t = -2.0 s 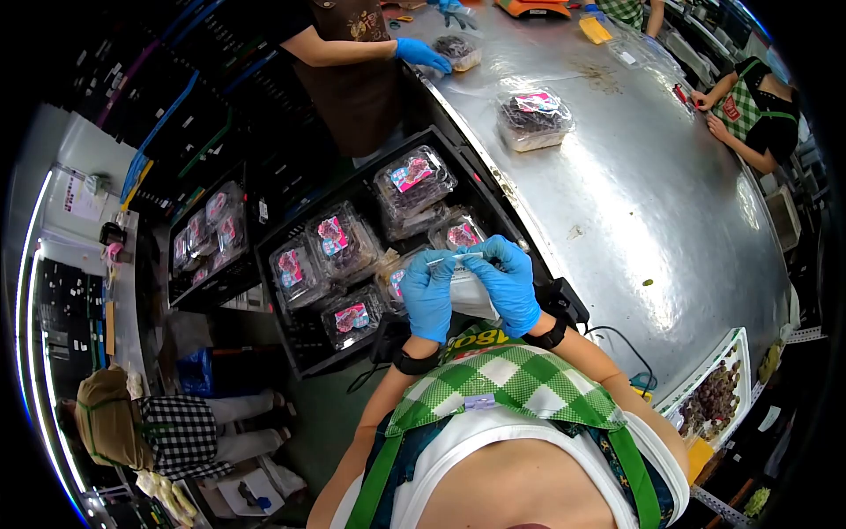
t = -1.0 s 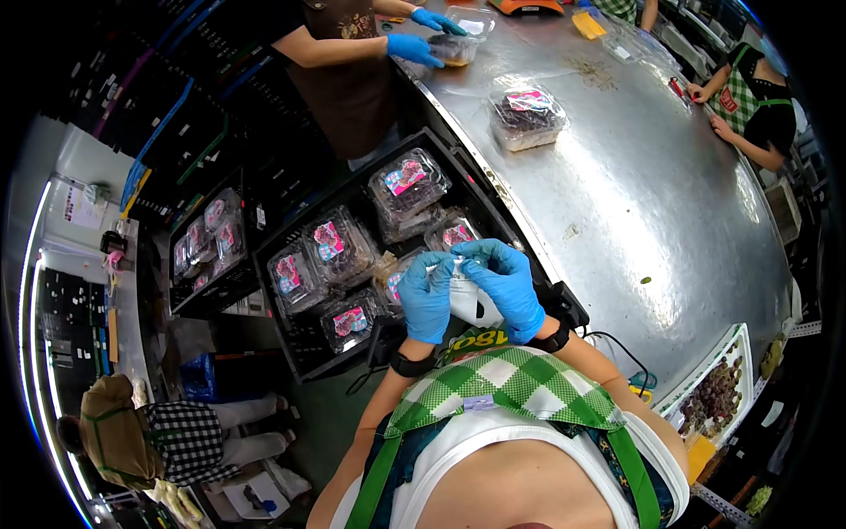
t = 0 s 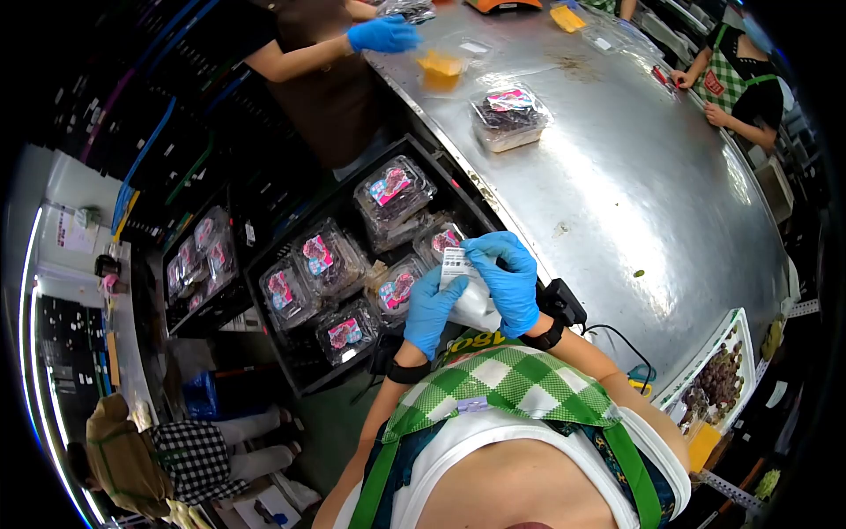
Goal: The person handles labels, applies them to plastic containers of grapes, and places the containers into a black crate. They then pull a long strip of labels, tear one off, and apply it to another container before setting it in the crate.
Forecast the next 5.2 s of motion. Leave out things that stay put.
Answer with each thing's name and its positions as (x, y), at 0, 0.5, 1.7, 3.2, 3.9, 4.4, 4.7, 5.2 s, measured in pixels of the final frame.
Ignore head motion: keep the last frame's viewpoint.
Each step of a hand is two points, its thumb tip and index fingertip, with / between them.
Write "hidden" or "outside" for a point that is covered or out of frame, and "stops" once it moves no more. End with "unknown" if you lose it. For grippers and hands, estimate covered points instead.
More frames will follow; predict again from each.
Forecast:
white label strip: (465, 288) (434, 296) (454, 283) (435, 327) (367, 335) (408, 303) (434, 312) (442, 304)
clear grape container with pink sticker: (509, 116) (509, 116) (589, 252) (489, 261) (438, 245) (438, 234) stops
left hand: (463, 278)/(464, 267) (425, 288)/(428, 279) (440, 261)/(448, 266) (428, 308)/(437, 321) (374, 344)/(344, 318) (406, 311)/(387, 278) (425, 308)/(420, 288) (424, 290)/(424, 282)
right hand: (470, 256)/(470, 247) (489, 144)/(494, 129) (618, 230)/(600, 231) (493, 248)/(458, 253) (440, 221)/(421, 194) (409, 270)/(400, 254) (427, 277)/(416, 262) (447, 276)/(441, 256)

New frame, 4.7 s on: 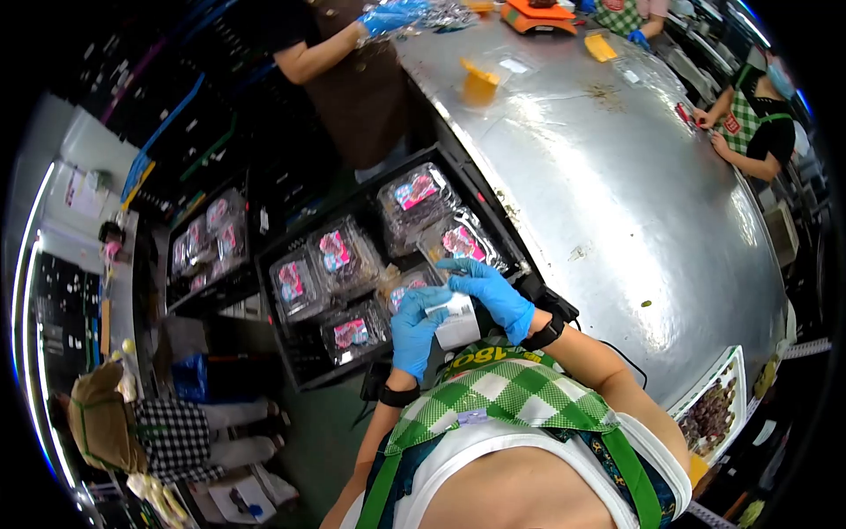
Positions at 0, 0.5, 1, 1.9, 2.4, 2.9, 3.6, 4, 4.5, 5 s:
white label strip: (456, 319) (467, 311) (482, 297) (510, 315) (524, 315) (528, 313) (513, 313) (499, 316) (473, 309) (463, 315)
left hand: (447, 315)/(446, 294) (448, 296)/(449, 289) (467, 261)/(470, 263) (491, 274)/(486, 278) (516, 273)/(510, 273) (521, 280)/(516, 278) (505, 289)/(506, 287) (491, 288)/(494, 285) (463, 289)/(466, 286) (454, 298)/(459, 298)
right hand: (453, 284)/(442, 268) (476, 285)/(472, 265) (487, 269)/(487, 261) (507, 288)/(510, 276) (532, 286)/(536, 278) (542, 285)/(545, 276) (530, 285)/(534, 279) (519, 284)/(524, 267) (529, 293)/(556, 258) (540, 281)/(567, 250)

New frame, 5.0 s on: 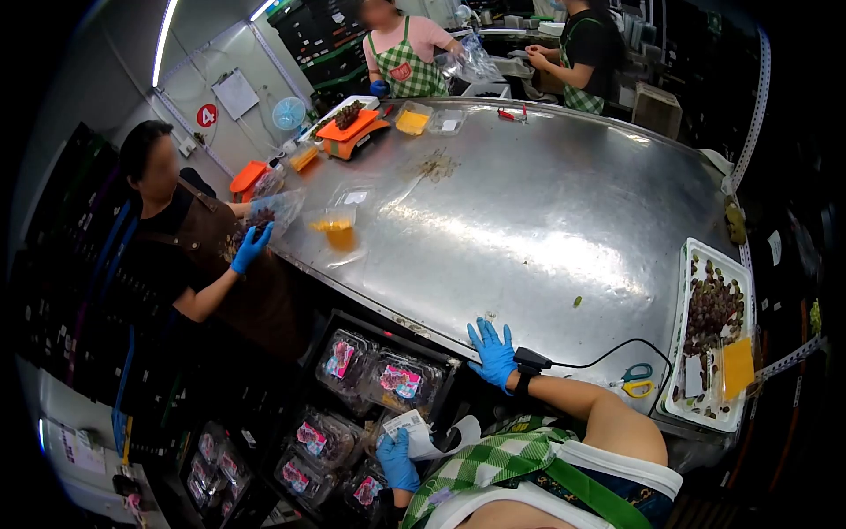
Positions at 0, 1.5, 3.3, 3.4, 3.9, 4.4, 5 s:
white label strip: (416, 436) (427, 429) (433, 426) (433, 426) (436, 427) (440, 424) (465, 398)
left hand: (401, 430)/(405, 427) (412, 422)/(415, 418) (421, 420)/(425, 417) (422, 421)/(427, 417) (425, 421)/(430, 417) (429, 417)/(435, 414) (457, 389)/(461, 388)

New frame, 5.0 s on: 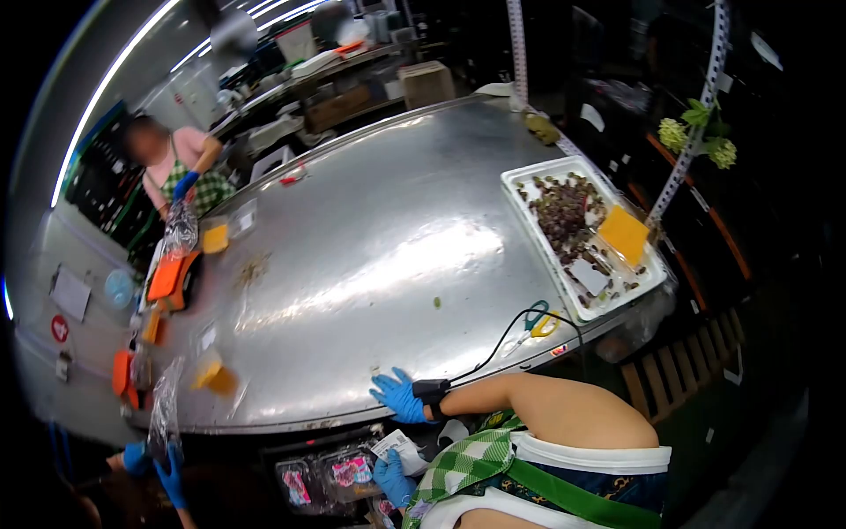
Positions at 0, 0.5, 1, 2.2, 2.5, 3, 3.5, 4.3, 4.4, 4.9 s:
white label strip: (403, 452) (393, 426) (386, 415) (392, 456) (393, 469) (394, 481) stops
left hand: (391, 450)/(393, 447) (378, 421)/(383, 417) (376, 413)/(380, 409) (383, 456)/(387, 450) (383, 467)/(387, 460) (384, 484)/(387, 477) (387, 486)/(391, 479) unknown

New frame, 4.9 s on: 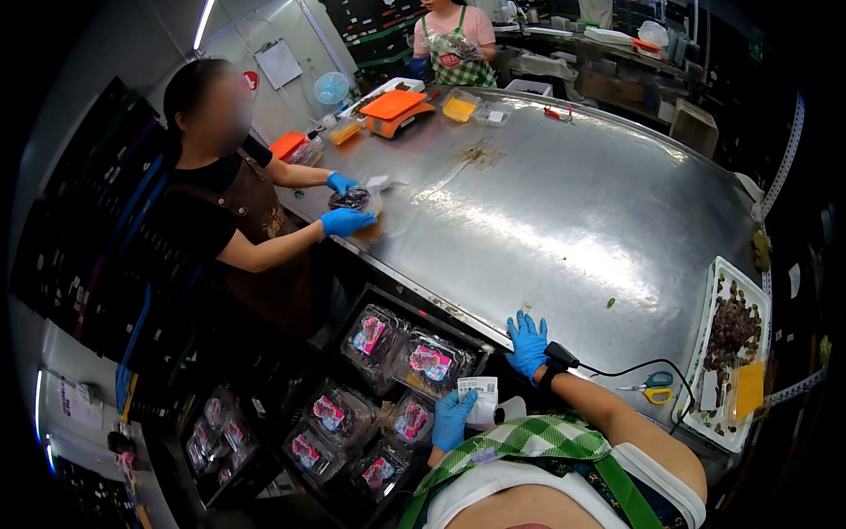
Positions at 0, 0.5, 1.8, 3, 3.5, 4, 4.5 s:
white label strip: (480, 399) (481, 404) (465, 408) (457, 408) (450, 413) (444, 415) (436, 436)
clear grape container with pink sticker: (360, 214) (360, 214) (360, 214) (425, 232) (447, 245) (502, 297) (477, 356)
left hand: (473, 394)/(479, 393) (473, 397)/(480, 396) (456, 403)/(462, 400) (445, 407)/(448, 406) (437, 413)/(440, 412) (430, 414)/(437, 411) (419, 428)/(429, 423)
right hand: (507, 355)/(512, 320) (507, 355)/(511, 320) (506, 354)/(512, 319) (407, 226)/(407, 209) (428, 231)/(443, 226) (508, 272)/(503, 281) (474, 344)/(448, 346)

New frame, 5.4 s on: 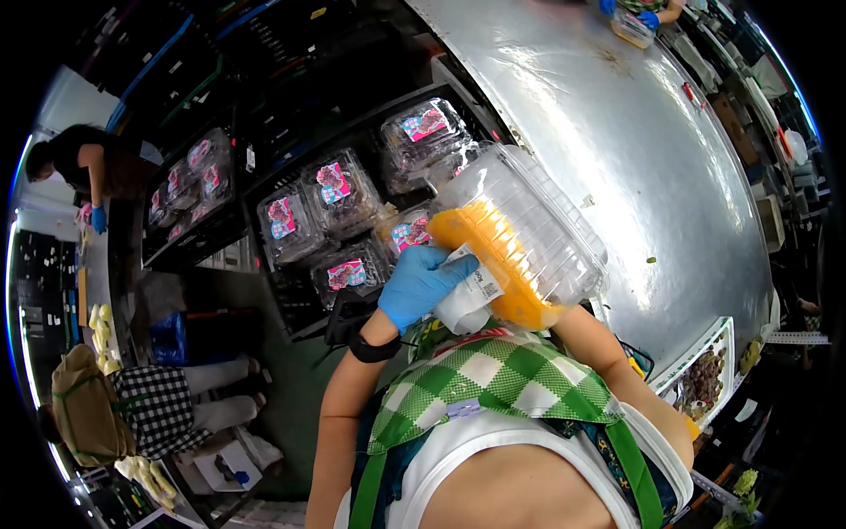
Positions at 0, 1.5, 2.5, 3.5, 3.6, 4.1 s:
white label strip: (468, 294) (391, 321) (466, 237) (401, 289) (411, 293) (395, 295)
clear grape container with pink sticker: (518, 238) (395, 229) stops
left hand: (477, 262)/(467, 280) (378, 311)/(378, 299) (443, 242)/(419, 200) (382, 275)/(378, 282) (390, 274)/(385, 282) (382, 306)/(373, 275)
right hand: (509, 226)/(484, 214) (372, 281)/(358, 272) (495, 211)/(487, 186) (407, 292)/(390, 262) (403, 289)/(393, 272) (385, 263)/(380, 260)

